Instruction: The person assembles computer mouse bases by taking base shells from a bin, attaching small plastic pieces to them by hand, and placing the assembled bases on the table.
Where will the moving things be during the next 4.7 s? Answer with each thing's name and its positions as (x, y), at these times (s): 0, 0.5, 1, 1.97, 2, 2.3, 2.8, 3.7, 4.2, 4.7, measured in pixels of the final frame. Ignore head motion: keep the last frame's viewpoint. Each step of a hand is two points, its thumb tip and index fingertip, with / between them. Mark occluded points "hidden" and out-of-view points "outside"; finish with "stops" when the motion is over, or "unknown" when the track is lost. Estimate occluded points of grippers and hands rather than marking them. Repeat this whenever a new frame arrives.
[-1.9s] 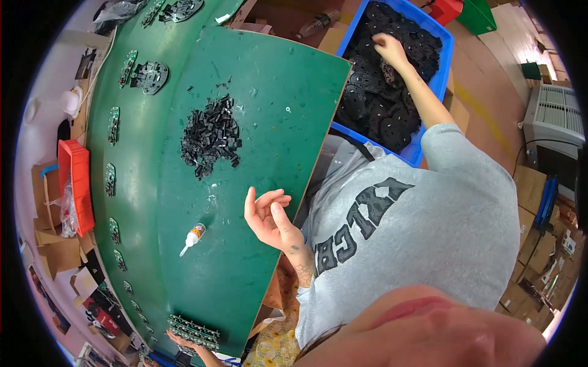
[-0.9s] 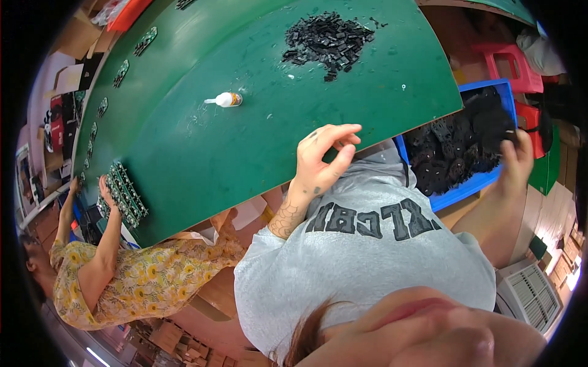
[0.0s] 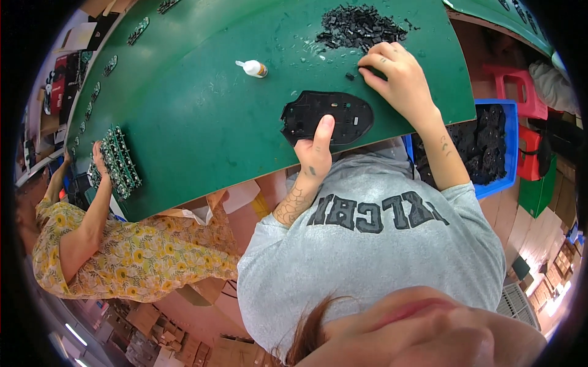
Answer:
black mouse base shell: (326, 117) (326, 115) (336, 117) (335, 114) (335, 117) (334, 118) (343, 90) outside stops
small black plastic piece: (360, 67) (382, 66) (357, 101) (345, 105) (345, 108) hidden hidden hidden hidden hidden
left hand: (324, 120)/(324, 106) (326, 117)/(327, 104) (344, 118)/(344, 105) (336, 118)/(334, 105) (338, 118)/(336, 106) (337, 117)/(339, 105) (329, 121)/(340, 103) (344, 118)/(350, 105) stops
right hand: (368, 69)/(370, 65) (388, 68)/(378, 63) (368, 105)/(366, 95) (353, 110)/(352, 103) (354, 110)/(352, 103) (357, 107)/(354, 95) (357, 67)/(356, 63) outside (468, 134)/(464, 139) (442, 144)/(450, 140)

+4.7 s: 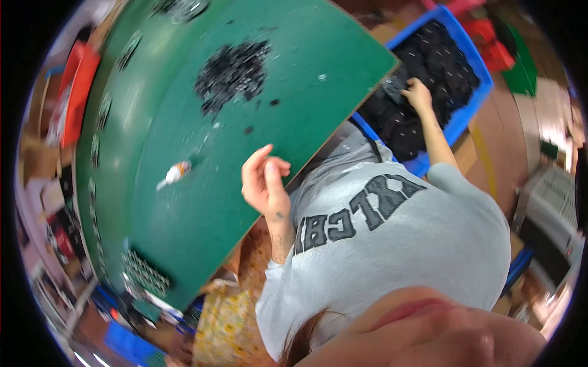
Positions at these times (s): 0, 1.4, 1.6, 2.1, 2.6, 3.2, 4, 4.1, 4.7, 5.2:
black mouse base shell: (395, 89) (252, 143) (254, 144) (257, 144) (173, 35) (171, 30) stops
black mouse base shell: hidden hidden hidden hidden hidden hidden (480, 33) (480, 31) (237, 176) (240, 171)
small black plastic piece: (274, 102) (268, 103) (259, 134) hidden hidden hidden hidden hidden hidden hidden
left hand: (271, 160)/(268, 146) (259, 157)/(240, 148) (264, 155)/(238, 147) (267, 158)/(237, 143) (254, 161)/(224, 142) (276, 158)/(261, 137) (291, 154)/(287, 138) (293, 155)/(287, 136) (237, 183)/(221, 168) (242, 177)/(229, 162)
right hand: (403, 92)/(409, 83) (281, 101)/(281, 97) (268, 127)/(266, 122) (262, 127)/(246, 113) (173, 24)/(185, 15) (411, 50)/(410, 48) (473, 52)/(473, 49) (455, 51)/(454, 47) (264, 125)/(254, 113) (255, 123)/(256, 115)

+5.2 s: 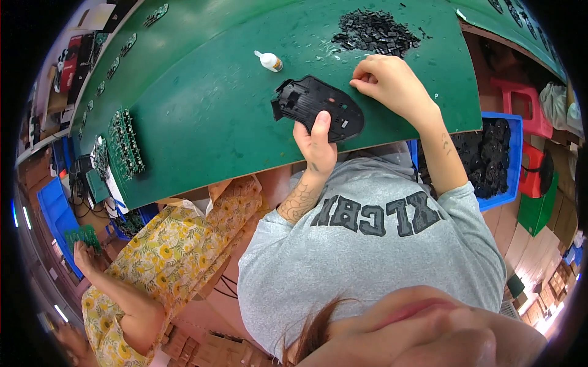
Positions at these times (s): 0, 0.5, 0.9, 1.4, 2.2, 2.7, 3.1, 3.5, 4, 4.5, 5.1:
black mouse base shell: (319, 108) (335, 104) (338, 105) (330, 56) outside stops
black mouse base shell: hidden hidden hidden hidden hidden hidden hidden (511, 125) (359, 117) (359, 117) (359, 107)
small black plastic piece: (353, 82) (358, 92) (359, 99) hidden hidden hidden hidden hidden hidden hidden hidden
small black plastic piece: hidden hidden hidden hidden hidden hidden hidden hidden hidden (396, 61) (401, 84)
left hand: (321, 114)/(315, 94) (349, 112)/(343, 96) (354, 113)/(351, 100) (323, 117)/(320, 81) (326, 112)/(318, 82) (335, 116)/(330, 90) (342, 116)/(339, 92) (369, 131)/(374, 109) (346, 114)/(345, 104) (348, 117)/(346, 102) (354, 112)/(328, 81)
right hand: (358, 84)/(363, 79) (364, 97)/(367, 90) (361, 103)/(365, 91) (347, 45)/(347, 43) outside (441, 130)/(452, 130) (458, 135)/(461, 137) (483, 135)/(479, 132) (397, 72)/(394, 67) (406, 68)/(407, 62) (402, 93)/(399, 84)

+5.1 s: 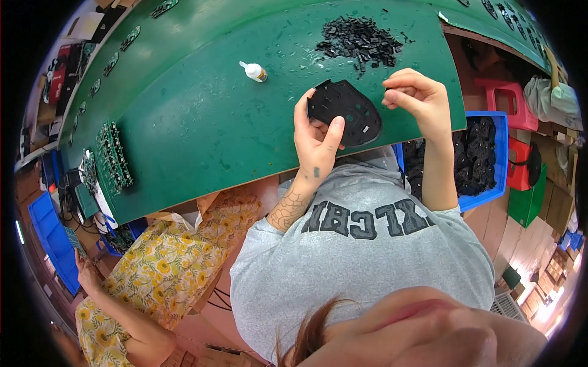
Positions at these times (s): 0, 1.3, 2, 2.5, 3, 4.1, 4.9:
black mouse base shell: (345, 113) outside outside stops
black mouse base shell: hidden hidden hidden (441, 139) (482, 122) (316, 115) (319, 113)
small black plastic piece: hidden hidden hidden hidden hidden (372, 83) (335, 105)
left hand: (339, 118)/(314, 89) (332, 116)/(312, 82) (332, 119)/(306, 83) (335, 119)/(311, 84) (343, 126)/(348, 106) (320, 118)/(298, 100) (329, 118)/(308, 104)
right hand: (387, 98)/(384, 88) outside (490, 35)/(478, 37) (433, 144)/(450, 138) (467, 133)/(494, 118) (379, 87)/(376, 79) (338, 110)/(341, 103)

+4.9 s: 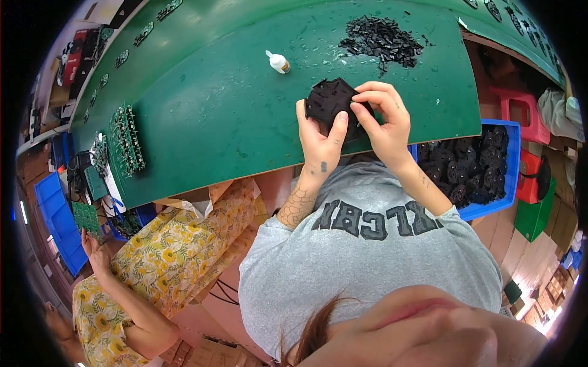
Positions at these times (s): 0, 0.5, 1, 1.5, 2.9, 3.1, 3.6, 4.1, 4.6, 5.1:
black mouse base shell: (336, 108) (326, 102) (329, 104) (337, 106) (336, 109) (334, 107) (262, 63) outside outside outside
small black plastic piece: (352, 101) (365, 134) (385, 104) (363, 98) hidden hidden hidden hidden hidden hidden
left hand: (345, 113)/(325, 98) (331, 106)/(307, 88) (334, 108)/(312, 91) (342, 110)/(314, 86) (344, 113)/(318, 87) (342, 111)/(316, 85) (262, 60)/(248, 33) outside outside (217, 44)/(205, 26)
right hand: (355, 107)/(358, 100) (385, 129)/(380, 119) (392, 107)/(390, 100) (369, 98)/(369, 91) (355, 99)/(353, 89) (350, 96)/(348, 88) (401, 86)/(390, 73) (488, 150)/(491, 147) (482, 159)/(483, 155) (473, 221)/(467, 218)

